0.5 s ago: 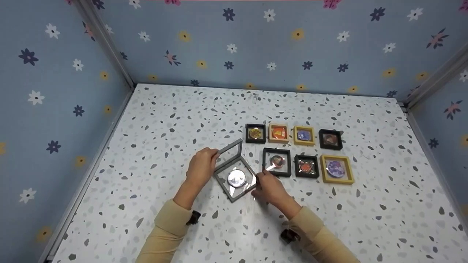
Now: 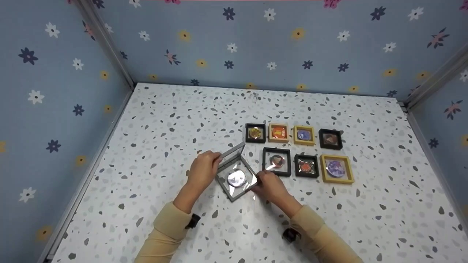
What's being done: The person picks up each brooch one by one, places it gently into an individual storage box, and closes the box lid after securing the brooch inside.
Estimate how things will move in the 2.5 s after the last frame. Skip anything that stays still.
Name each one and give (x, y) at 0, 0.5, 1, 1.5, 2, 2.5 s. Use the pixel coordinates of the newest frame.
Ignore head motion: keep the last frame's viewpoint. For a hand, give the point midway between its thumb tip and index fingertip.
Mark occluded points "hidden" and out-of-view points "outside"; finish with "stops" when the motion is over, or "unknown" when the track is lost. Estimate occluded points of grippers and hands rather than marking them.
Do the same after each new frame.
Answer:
left hand: (216, 154) (227, 170) (233, 183) (233, 191) stops

